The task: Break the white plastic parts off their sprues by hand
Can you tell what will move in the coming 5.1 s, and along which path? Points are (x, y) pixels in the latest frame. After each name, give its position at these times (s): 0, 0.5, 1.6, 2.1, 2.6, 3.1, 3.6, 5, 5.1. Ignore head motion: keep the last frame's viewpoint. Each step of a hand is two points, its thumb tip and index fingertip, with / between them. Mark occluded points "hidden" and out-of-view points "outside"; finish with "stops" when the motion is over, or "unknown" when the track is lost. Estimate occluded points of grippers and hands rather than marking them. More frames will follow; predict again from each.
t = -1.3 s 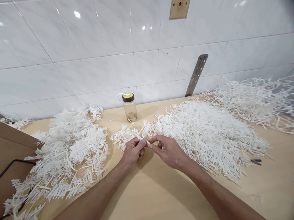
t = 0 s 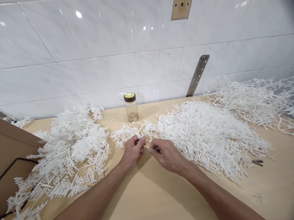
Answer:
white plastic sprue with attached parts: (135, 132) (138, 135) (146, 131) (145, 130) (144, 130) (144, 129) (144, 129) (143, 130) (144, 132)
left hand: (146, 136)/(143, 144) (151, 142)/(151, 152) (152, 141)/(150, 146) (150, 138)/(144, 141) (153, 142)/(147, 140) (154, 144)/(149, 148) (154, 143)/(148, 149) (155, 144)/(147, 149) (155, 145)/(149, 150)
right hand: (152, 148)/(153, 153) (174, 128)/(171, 130) (158, 140)/(156, 142) (161, 137)/(160, 138) (156, 142)/(153, 144) (156, 141)/(153, 144) (154, 141)/(152, 144) (156, 141)/(154, 144) (161, 139)/(159, 142)

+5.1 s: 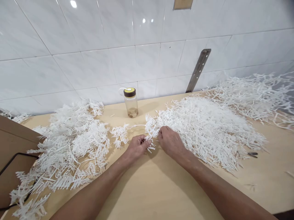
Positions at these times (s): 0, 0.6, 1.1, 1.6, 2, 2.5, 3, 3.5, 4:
left hand: (156, 139)/(149, 144) (150, 133)/(145, 142) (152, 134)/(146, 142) (152, 136)/(146, 144) (150, 133)/(145, 142) (151, 133)/(147, 141) (151, 134)/(146, 142) (150, 136)/(146, 142) (147, 130)/(145, 137)
right hand: (160, 134)/(159, 137) (171, 132)/(176, 138) (152, 136)/(152, 139) (154, 135)/(152, 139) (168, 131)/(168, 133) (151, 138)/(150, 138) (153, 138)/(152, 141) (157, 135)/(158, 138) (165, 135)/(163, 139)

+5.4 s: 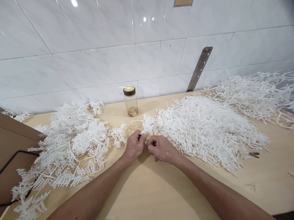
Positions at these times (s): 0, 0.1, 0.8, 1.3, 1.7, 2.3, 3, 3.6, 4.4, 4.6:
left hand: (148, 134)/(143, 140) (146, 132)/(141, 138) (149, 132)/(144, 139) (148, 134)/(144, 141) (147, 134)/(144, 140) (147, 134)/(144, 141) (148, 133)/(143, 139) (148, 133)/(144, 139) (144, 131)/(141, 137) (142, 129)/(139, 135)
right hand: (149, 148)/(150, 149) (150, 148)/(150, 149) (148, 140)/(148, 143) (148, 142)/(150, 146) (148, 144)/(149, 145) (147, 143)/(148, 144) (147, 139)/(151, 145) (148, 142)/(149, 144) (147, 145)/(148, 145) (146, 145)/(147, 145)

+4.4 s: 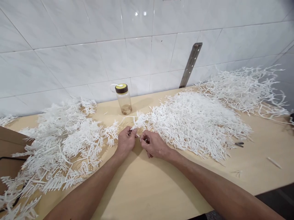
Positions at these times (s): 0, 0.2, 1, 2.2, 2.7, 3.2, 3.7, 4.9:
left hand: (137, 128)/(135, 135) (136, 126)/(133, 133) (139, 128)/(136, 134) (140, 129)/(139, 130) (143, 134)/(140, 127) (148, 141)/(149, 132) (140, 128)/(144, 129) (145, 138)/(148, 139)
right hand: (141, 142)/(142, 143) (140, 142)/(141, 143) (144, 135)/(144, 135) (152, 129)/(152, 128) (150, 127)/(150, 128) (145, 132)/(146, 134) (148, 135)/(149, 138) (145, 134)/(150, 133)

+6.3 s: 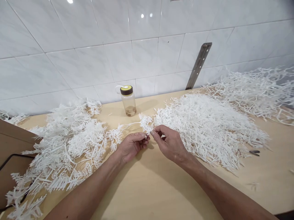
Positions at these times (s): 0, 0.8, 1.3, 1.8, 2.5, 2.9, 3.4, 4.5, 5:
left hand: (146, 136)/(147, 137) (146, 134)/(145, 137) (146, 135)/(145, 138) (147, 134)/(142, 138) (144, 130)/(138, 136) (143, 131)/(141, 134) (146, 131)/(144, 136) (148, 133)/(142, 140) (143, 129)/(144, 130)
right hand: (153, 132)/(153, 136) (152, 131)/(154, 139) (151, 133)/(152, 137) (151, 135)/(152, 139) (148, 141)/(149, 145) (167, 126)/(164, 126) (151, 135)/(149, 134) (151, 135)/(151, 138) (161, 127)/(159, 126)

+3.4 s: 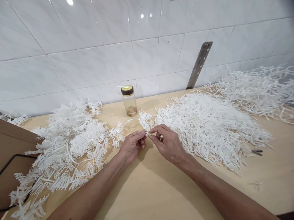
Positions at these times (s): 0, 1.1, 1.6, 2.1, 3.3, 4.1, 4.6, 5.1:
left hand: (147, 131)/(145, 135) (149, 133)/(143, 140) (144, 128)/(144, 130) (145, 129)/(145, 132) (147, 131)/(146, 137) (148, 133)/(147, 138) (143, 127)/(142, 135) (145, 128)/(145, 137)
right hand: (152, 134)/(150, 133) (152, 135)/(152, 137) (162, 127)/(160, 126) (149, 135)/(148, 133) (150, 132)/(150, 135) (148, 137)/(149, 141) (158, 128)/(160, 130) (150, 135)/(148, 135)

